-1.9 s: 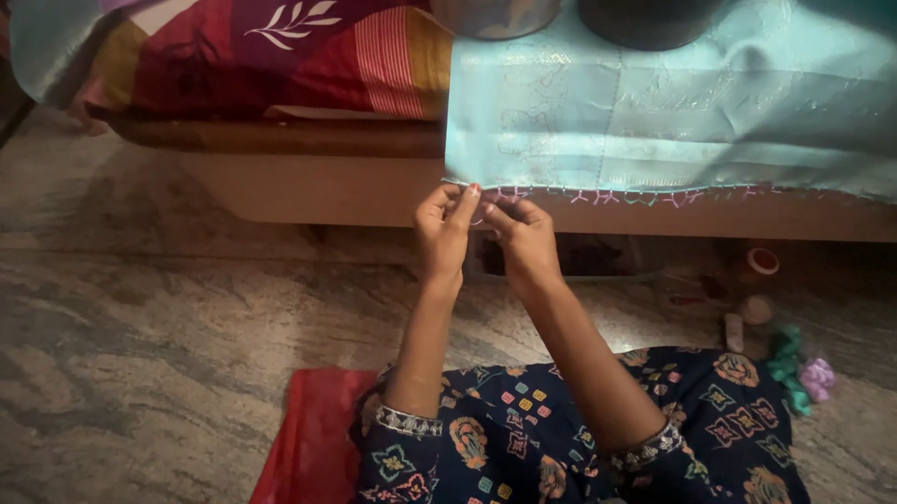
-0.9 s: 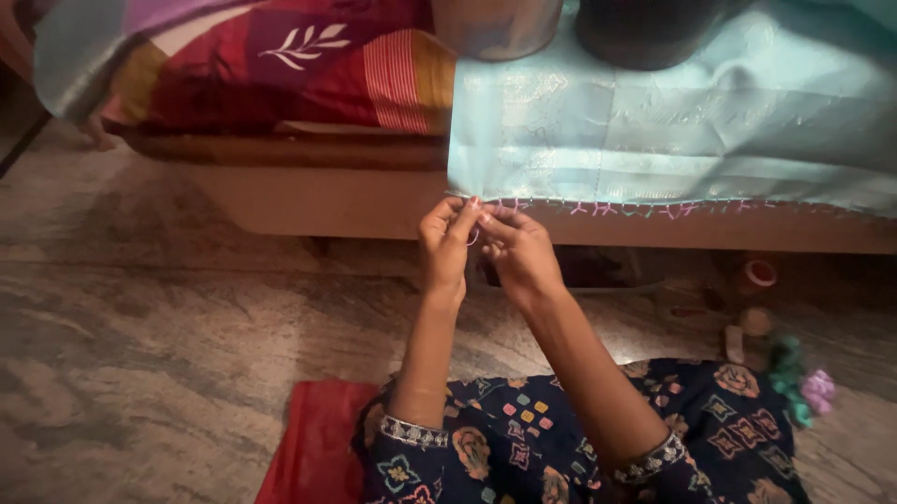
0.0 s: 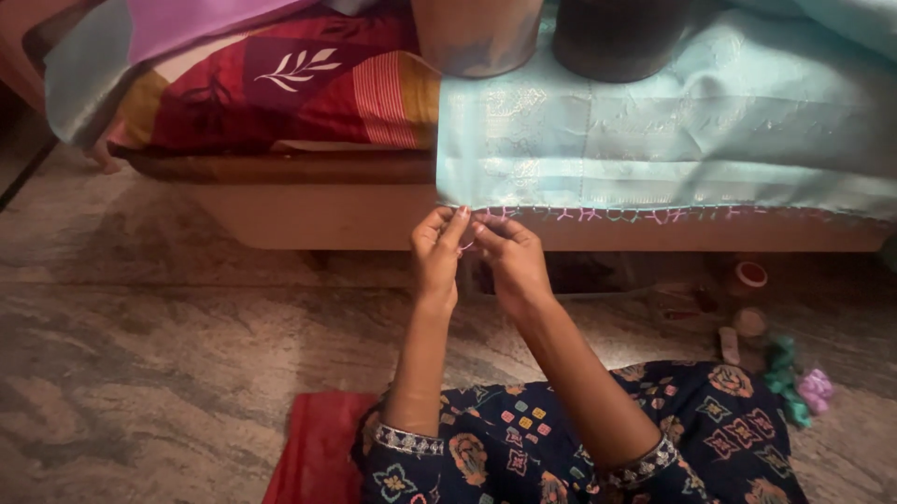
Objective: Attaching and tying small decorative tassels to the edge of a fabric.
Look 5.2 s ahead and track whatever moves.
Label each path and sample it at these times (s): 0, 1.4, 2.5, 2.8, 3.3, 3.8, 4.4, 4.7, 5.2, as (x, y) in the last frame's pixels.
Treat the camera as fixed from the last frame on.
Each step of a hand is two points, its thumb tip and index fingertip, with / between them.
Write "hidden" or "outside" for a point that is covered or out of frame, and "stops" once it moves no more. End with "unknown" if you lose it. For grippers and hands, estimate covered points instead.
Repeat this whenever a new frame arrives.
light blue silk fabric: (659, 129) (630, 140) stops
pink thread: (467, 244) (480, 224) (481, 220) (479, 239) (483, 259) (484, 251) (448, 221) stops
left hand: (463, 209)/(467, 219) (466, 226)/(472, 225) (449, 235)/(453, 231) (452, 217)/(455, 216) (449, 203)/(453, 201) (447, 204)/(447, 204) (445, 252)/(445, 245) stops
right hand: (479, 227)/(475, 220) (495, 246)/(495, 246) (527, 239)/(524, 239) (506, 280)/(505, 280) (513, 314)/(514, 315) (524, 314)/(527, 314) (484, 230)/(475, 219) (469, 219)/(467, 220) (469, 222)/(467, 225)

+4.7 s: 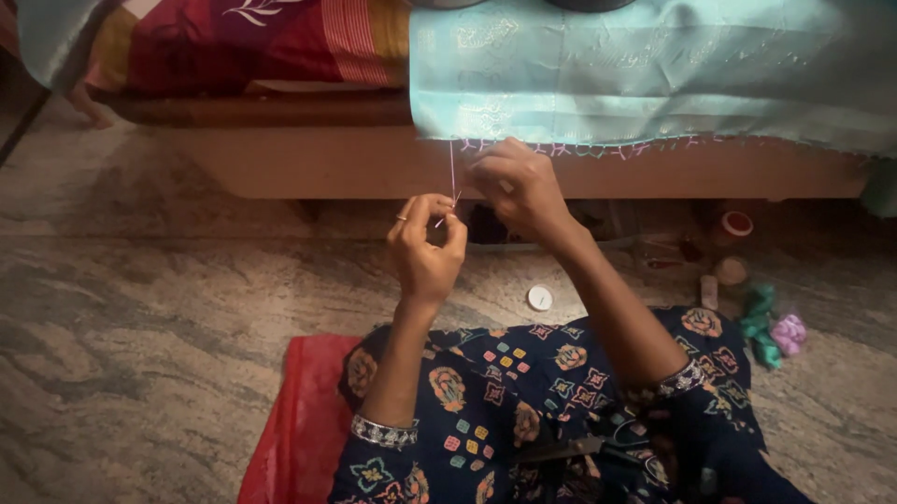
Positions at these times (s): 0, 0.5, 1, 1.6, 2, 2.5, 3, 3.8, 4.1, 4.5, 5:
light blue silk fabric: (645, 67) (645, 67) (645, 67) (645, 67) (645, 67) (661, 68) stops
pink thread: (453, 176) (455, 175) (455, 175) (457, 168) (459, 185) (451, 252) (446, 174) (442, 156) (451, 150) (457, 157) (470, 151)
left hand: (449, 214)/(446, 208) (451, 214)/(449, 211) (450, 215)/(448, 211) (453, 214)/(453, 211) (451, 214)/(454, 211) (445, 158)/(442, 156) (438, 182)/(433, 184) (433, 132)/(448, 147) (445, 144)/(451, 160) (461, 153)/(460, 149) (468, 156)/(464, 155)
right hand: (474, 176)/(473, 177) (475, 179)/(472, 182) (478, 180)/(473, 182) (479, 190)/(468, 190) (469, 245)/(464, 236) (469, 336)/(464, 332) (445, 172)/(437, 168) (458, 178)/(449, 159) (461, 160)/(461, 160) (467, 150)/(463, 154) (471, 146)/(472, 144)

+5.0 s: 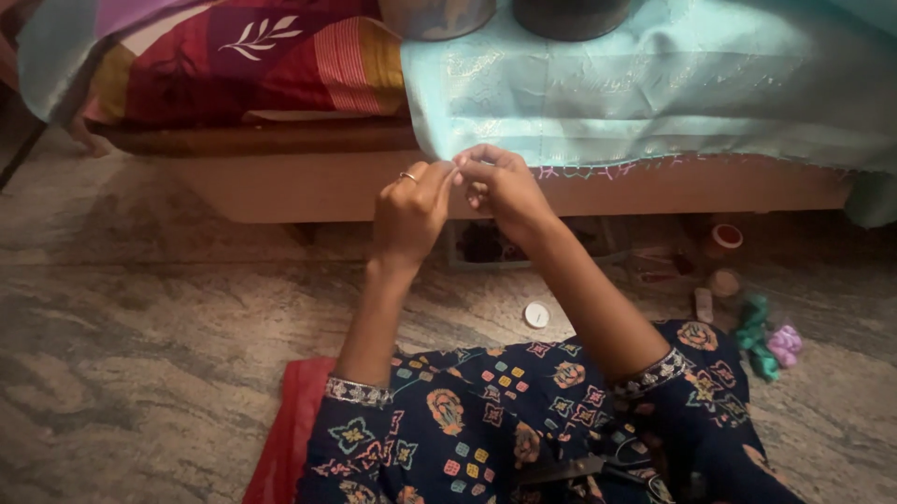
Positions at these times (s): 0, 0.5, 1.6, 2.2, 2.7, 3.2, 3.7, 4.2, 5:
pink thread: (457, 168) (443, 170) (435, 188) (440, 179) (452, 176) (452, 174) (443, 183) (434, 190) (436, 222)
left hand: (454, 173)/(451, 172) (436, 170)/(441, 174) (431, 191)/(427, 192) (430, 158)/(442, 184) (448, 178)/(447, 171) (447, 169)/(444, 169) (425, 194)/(422, 192) (425, 194)/(426, 196) (426, 170)/(423, 176)
right hand: (458, 164)/(459, 162) (453, 174)/(453, 164) (468, 179)/(462, 184) (446, 210)/(439, 194) (461, 171)/(457, 170) (459, 180)/(457, 172) (449, 192)/(447, 190) (452, 181)/(449, 183) (560, 427)/(567, 417)

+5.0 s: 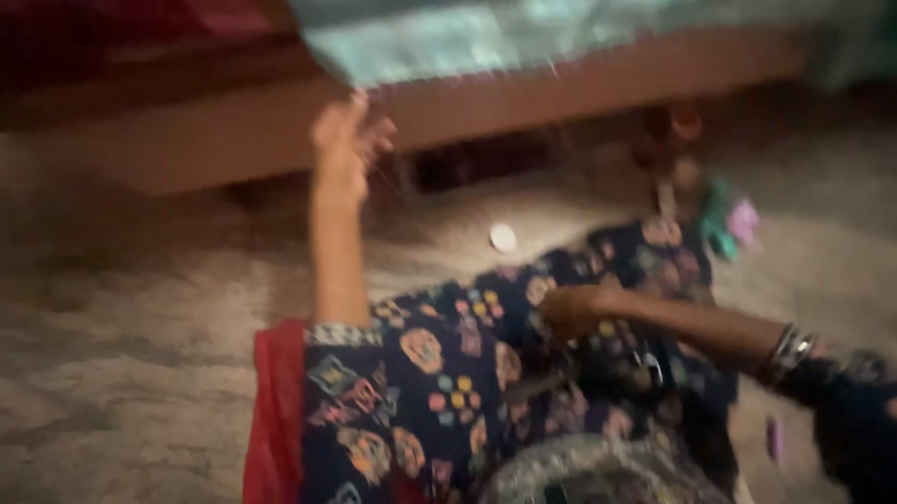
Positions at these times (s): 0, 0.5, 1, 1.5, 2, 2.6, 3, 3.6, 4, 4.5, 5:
light blue silk fabric: (582, 28) (582, 28) (582, 28) (582, 28) (582, 28) (582, 28) (582, 28) (582, 28) outside outside outside
pink thread: (385, 154) (369, 165) (346, 100) (361, 106) (364, 107) (363, 107) (367, 109) (379, 176) (396, 181) (403, 234) (411, 288)
black-handled scissors: (568, 378) (600, 356) (595, 227) (514, 104) (506, 88) (519, 89) (522, 83) (581, 186) (558, 350) (573, 376) (560, 371)
left hand: (359, 95)/(359, 103) (340, 81)/(340, 86) (352, 110)/(357, 106) (361, 116)/(369, 112) (364, 117)/(369, 113) (363, 117)/(370, 117) (368, 121)/(373, 120) (372, 114)/(354, 106) (378, 103)/(374, 107) (377, 94)/(374, 105) (394, 192)/(412, 196)
right hand: (554, 338)/(560, 327) (616, 371)/(609, 357) (559, 264)/(564, 255) (520, 187)/(550, 157) (518, 169)/(542, 141) (534, 167)/(552, 148) (518, 169)/(540, 152) (561, 228)/(558, 218) (593, 380)/(596, 358) (640, 385)/(618, 368) (547, 266)/(550, 263)

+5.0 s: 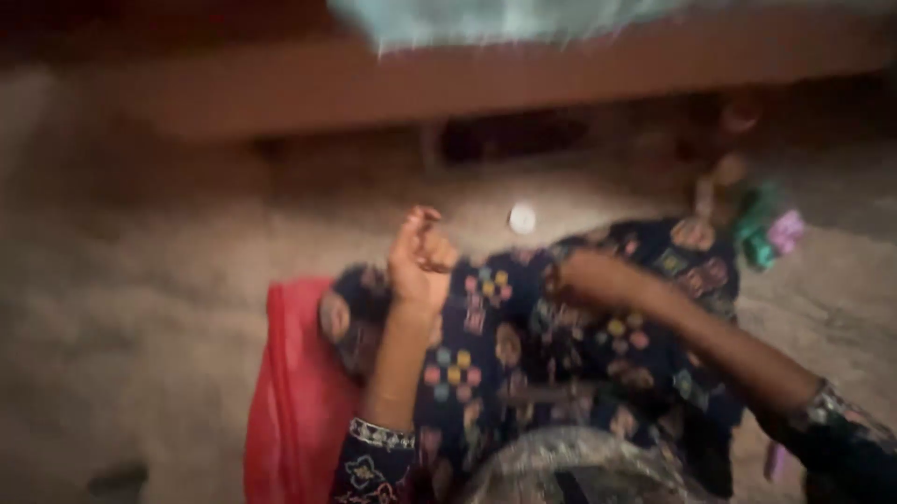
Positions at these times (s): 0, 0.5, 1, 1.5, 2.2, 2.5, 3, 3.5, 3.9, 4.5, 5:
pink thread: (423, 308) (426, 363) (490, 329) hidden hidden hidden hidden hidden hidden hidden hidden
green thread: hidden (368, 318) (396, 357) (542, 270) (596, 212) (591, 208) (542, 209) (494, 199) (485, 245) (479, 250) (472, 247)
thin metal needle: hidden hidden hidden hidden hidden hidden hidden (503, 184) (498, 187) (481, 199) (477, 205)
left hand: (412, 216)/(430, 220) (366, 372)/(361, 365) (484, 321)/(480, 319) (515, 278)/(511, 280) (506, 247)/(508, 248) (501, 239)/(506, 234) (508, 185)/(501, 173) (478, 195)/(477, 174) (473, 201)/(473, 179) (460, 201)/(456, 188) (455, 202)/(450, 190)
right hand: (560, 294)/(563, 291) (487, 303)/(480, 301) (500, 339)/(501, 340) (628, 228)/(625, 225) (644, 213)/(645, 206) (640, 213)/(640, 203) (587, 187)/(582, 177) (526, 176)/(533, 164) (518, 181)/(524, 175) (496, 205)/(495, 203) (487, 214)/(487, 213)

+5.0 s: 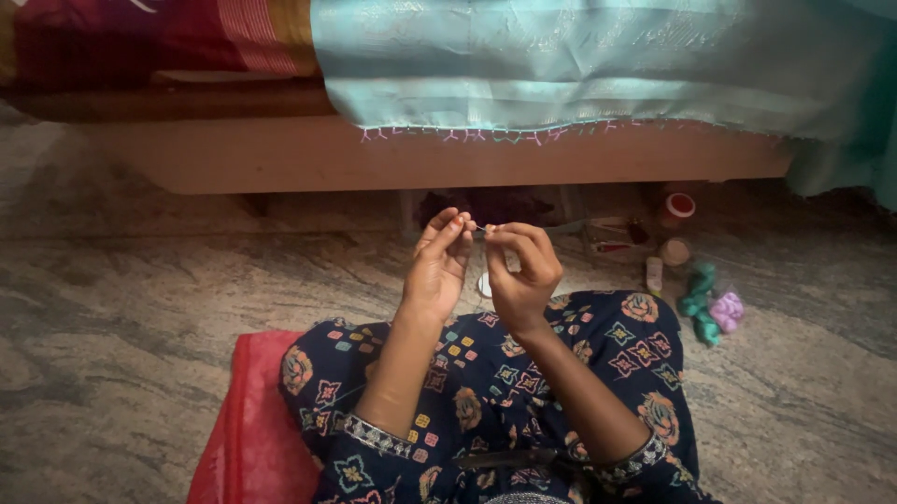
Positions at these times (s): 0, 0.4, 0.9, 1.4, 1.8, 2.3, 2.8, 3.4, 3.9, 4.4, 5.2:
light blue silk fabric: (600, 62) (600, 62) (600, 62) (600, 62) (600, 62) (600, 62) (631, 55) (607, 64) stops
green thread: (482, 263) (479, 264) (477, 263) (472, 277) (474, 276) (453, 195) (399, 240) (383, 231) (387, 223) (392, 225) (397, 224)
thin metal needle: (481, 228) (479, 228) (477, 225) (474, 228) (469, 228) (502, 173) (457, 169) (404, 164) (405, 168) (401, 174) (409, 172)
left hand: (456, 224)/(452, 212) (454, 225)/(450, 212) (453, 224)/(447, 212) (455, 225)/(449, 211) (463, 229)/(448, 208) (410, 212)/(406, 202) (376, 145)/(375, 144) (389, 157)/(386, 154) stops
right hand: (488, 237)/(489, 236) (486, 235)/(487, 234) (487, 230)/(488, 230) (486, 231)/(487, 225) (474, 231)/(473, 215) (529, 165)/(522, 164) (448, 189)/(440, 174) (411, 171)/(409, 165) (412, 173)/(411, 166) (409, 180)/(410, 171) (416, 179)/(412, 174)

